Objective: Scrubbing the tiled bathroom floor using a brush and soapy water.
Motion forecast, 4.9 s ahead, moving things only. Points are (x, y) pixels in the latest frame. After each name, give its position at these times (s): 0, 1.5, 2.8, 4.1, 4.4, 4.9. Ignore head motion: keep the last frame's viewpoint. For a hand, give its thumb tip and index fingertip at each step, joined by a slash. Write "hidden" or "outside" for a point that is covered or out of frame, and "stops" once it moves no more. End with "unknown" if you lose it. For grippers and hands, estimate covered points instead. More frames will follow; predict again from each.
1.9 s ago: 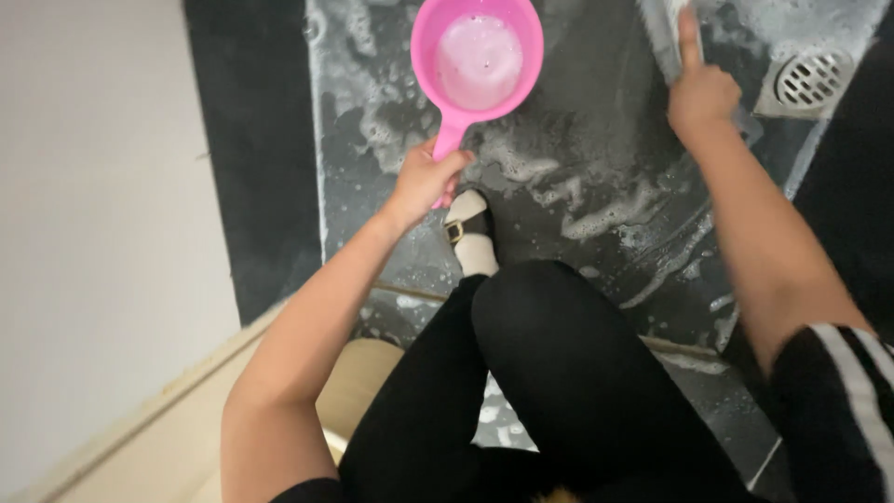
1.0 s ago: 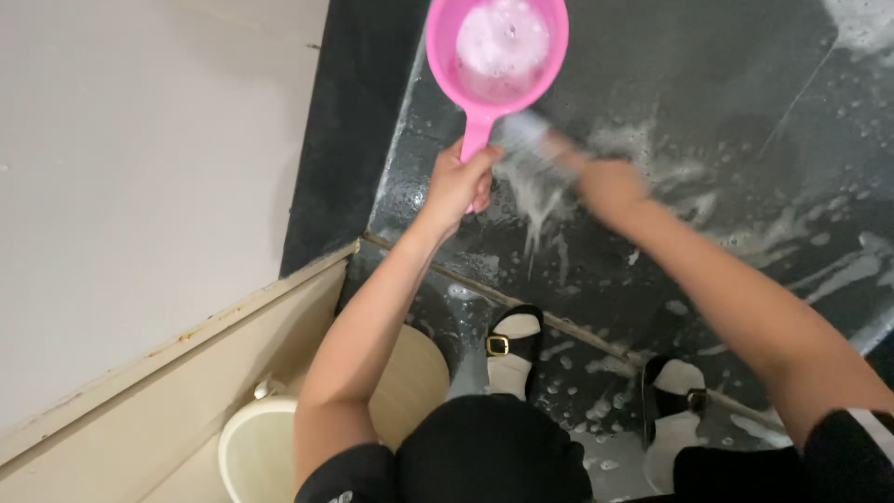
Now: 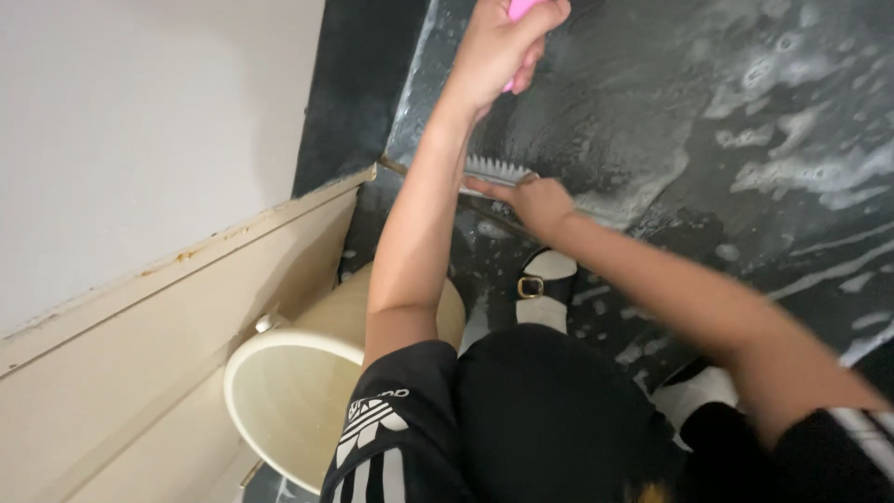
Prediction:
pink plastic water dipper: (522, 6) outside outside outside outside outside
white-bristled scrub brush: (492, 173) (857, 225) outside hidden outside outside
left hand: (560, 4)/(547, 26) (785, 130)/(759, 130) (699, 61)/(682, 68) (793, 127)/(769, 127) (806, 142)/(783, 142) (811, 191)/(786, 187)
right hand: (525, 183)/(482, 159) (800, 276)/(884, 248) outside unknown

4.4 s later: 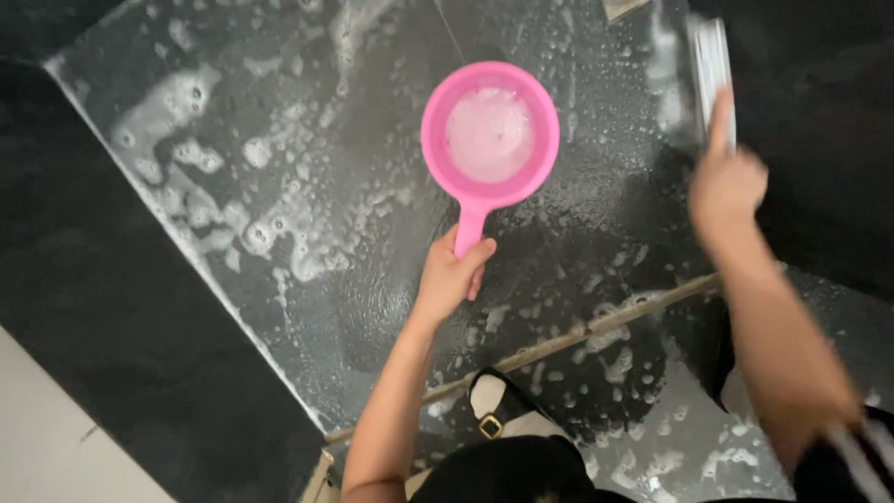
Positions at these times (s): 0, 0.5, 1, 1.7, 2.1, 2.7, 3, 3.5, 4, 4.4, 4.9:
pink plastic water dipper: (489, 142) (543, 161) (582, 175) (595, 128) (601, 125) (596, 88) (565, 75) (528, 116) (536, 167) (447, 202) (353, 231)
white-bristled scrub brush: (711, 81) (683, 63) (700, 65) (792, 68) (755, 36) outside outside outside (723, 113) (656, 41) (484, 159)
left hand: (489, 243)/(482, 250) (529, 258)/(519, 264) (560, 267)/(551, 268) (574, 230)/(561, 234) (578, 221)/(566, 226) (571, 193)/(560, 199) (553, 183)/(540, 191) (526, 214)/(518, 218) (526, 254)/(522, 254) (468, 287)/(462, 291) (401, 299)/(402, 305)
right hand: (711, 161)/(735, 89) (691, 122)/(706, 60) (692, 108)/(700, 59) (781, 188)/(783, 110) (749, 123)/(793, 47) (714, 44)/outside outside (718, 21)/outside (718, 162)/(747, 122) (659, 86)/(674, 55) (504, 194)/(507, 170)

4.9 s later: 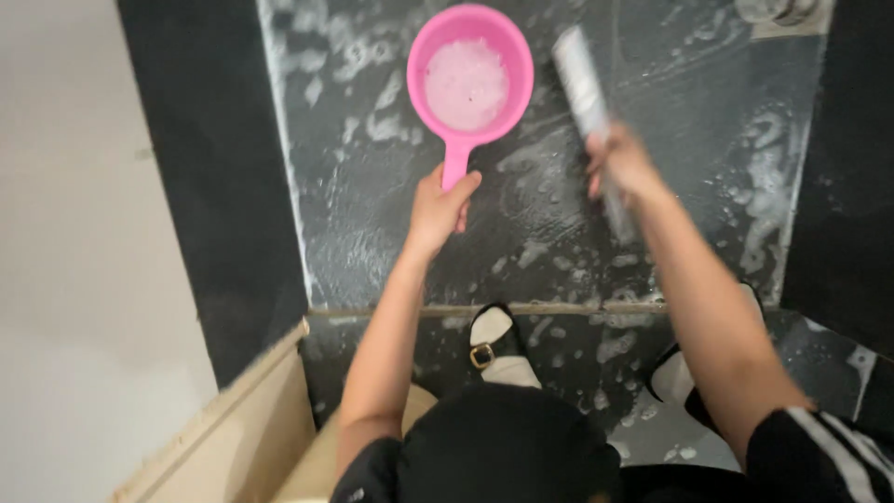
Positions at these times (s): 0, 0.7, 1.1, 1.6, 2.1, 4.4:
pink plastic water dipper: (468, 85) (466, 79) (373, 107) (316, 126) (291, 153) (317, 89)
white-bristled scrub brush: (585, 101) (503, 83) (475, 135) (461, 218) (423, 246) hidden
left hand: (477, 174)/(470, 184) (454, 172)/(441, 164) (403, 164)/(401, 167) (355, 168)/(356, 173) (322, 171)/(328, 175) (362, 157)/(373, 175)
right hand: (589, 140)/(598, 123) (520, 121)/(524, 73) (513, 168)/(506, 139) (515, 221)/(504, 191) (469, 250)/(452, 219) outside

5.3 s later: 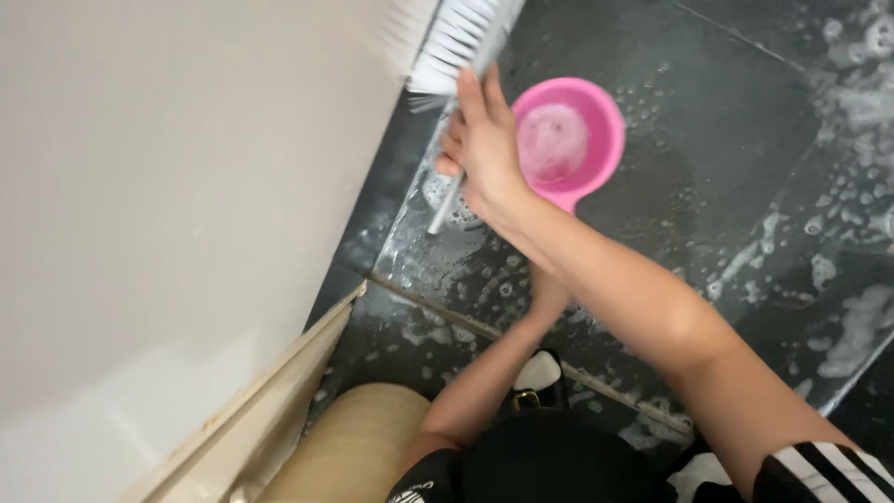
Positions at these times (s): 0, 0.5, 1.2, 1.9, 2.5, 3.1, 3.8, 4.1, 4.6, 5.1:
pink plastic water dipper: (564, 144) (558, 143) (501, 240) (455, 326) (445, 279) (513, 125) (538, 97) (550, 97) (554, 87) (638, 84)
white-bristled scrub brush: (464, 50) (445, 118) (425, 228) (431, 239) (551, 86) (577, 26) (644, 43) (881, 91) (734, 130) (693, 217)
left hand: (582, 235)/(579, 227) (593, 221)/(584, 236) (539, 310)/(542, 320) (504, 384)/(509, 395) (496, 343)/(498, 354) (540, 207)/(536, 225) (550, 191)/(545, 204) (558, 195)/(552, 209) (558, 188)/(549, 206) (616, 190)/(601, 207)
right hand: (459, 71)/(458, 54) (438, 167)/(456, 149) (526, 182)/(460, 218) (475, 225)/(440, 218) (547, 110)/(536, 85) outside (655, 6)/(658, 25) outside/(861, 103) (736, 168)/(729, 157) (703, 275)/(701, 268)

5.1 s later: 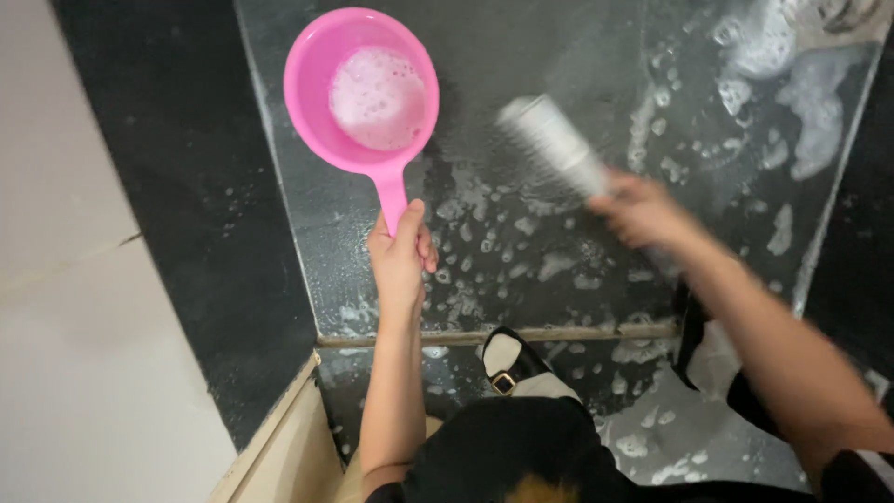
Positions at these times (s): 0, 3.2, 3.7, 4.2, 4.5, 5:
pink plastic water dipper: (365, 102) outside (389, 11) (396, 85) (406, 105) (315, 158)
white-bristled scrub brush: (559, 147) hidden outside (600, 51) (463, 88) (490, 153)
left hand: (414, 203)/(413, 225) (389, 68)/(394, 90) (415, 129)/(415, 150) (417, 190)/(406, 183) (420, 211)/(408, 203) (351, 210)/(351, 214)
right hand: (593, 202)/(596, 189) outside (698, 5)/outside (632, 121)/(644, 77) (502, 125)/(500, 78) (545, 173)/(528, 138)

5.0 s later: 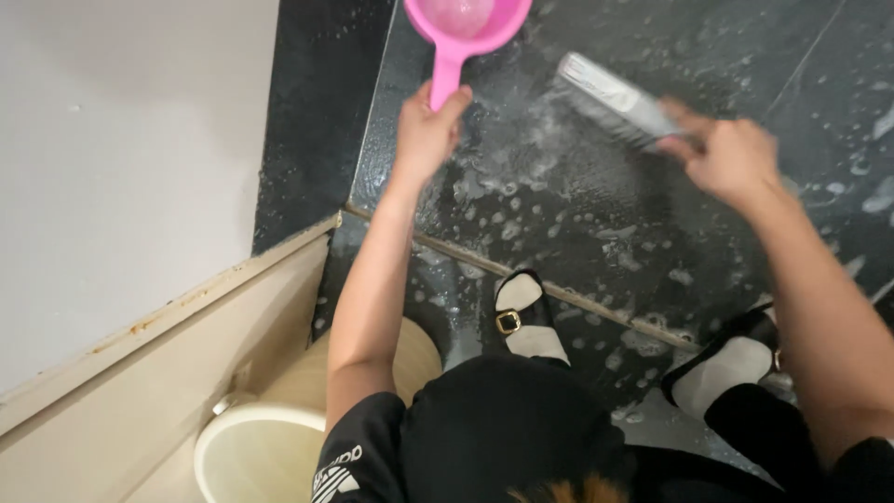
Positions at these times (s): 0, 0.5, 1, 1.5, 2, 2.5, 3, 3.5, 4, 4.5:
pink plastic water dipper: (462, 17) (455, 24) (421, 81) (397, 83) (484, 5) outside outside outside outside outside
white-bristled scrub brush: (617, 103) (533, 191) (477, 238) (475, 103) (626, 106) (769, 114) hidden hidden hidden outside
left hand: (468, 89)/(462, 96) (468, 73)/(464, 81) (450, 72)/(446, 89) (430, 72)/(424, 103) (478, 91)/(472, 103) (622, 68)/(604, 79) outside outside outside/(789, 9) (722, 40)/(693, 53)
right hand: (661, 146)/(662, 105) (594, 218)/(591, 182) (526, 258)/(515, 223) (513, 132)/(519, 127) (675, 161)/(696, 120) (769, 178)/(805, 155) outside outside outside (838, 207)/(870, 210)

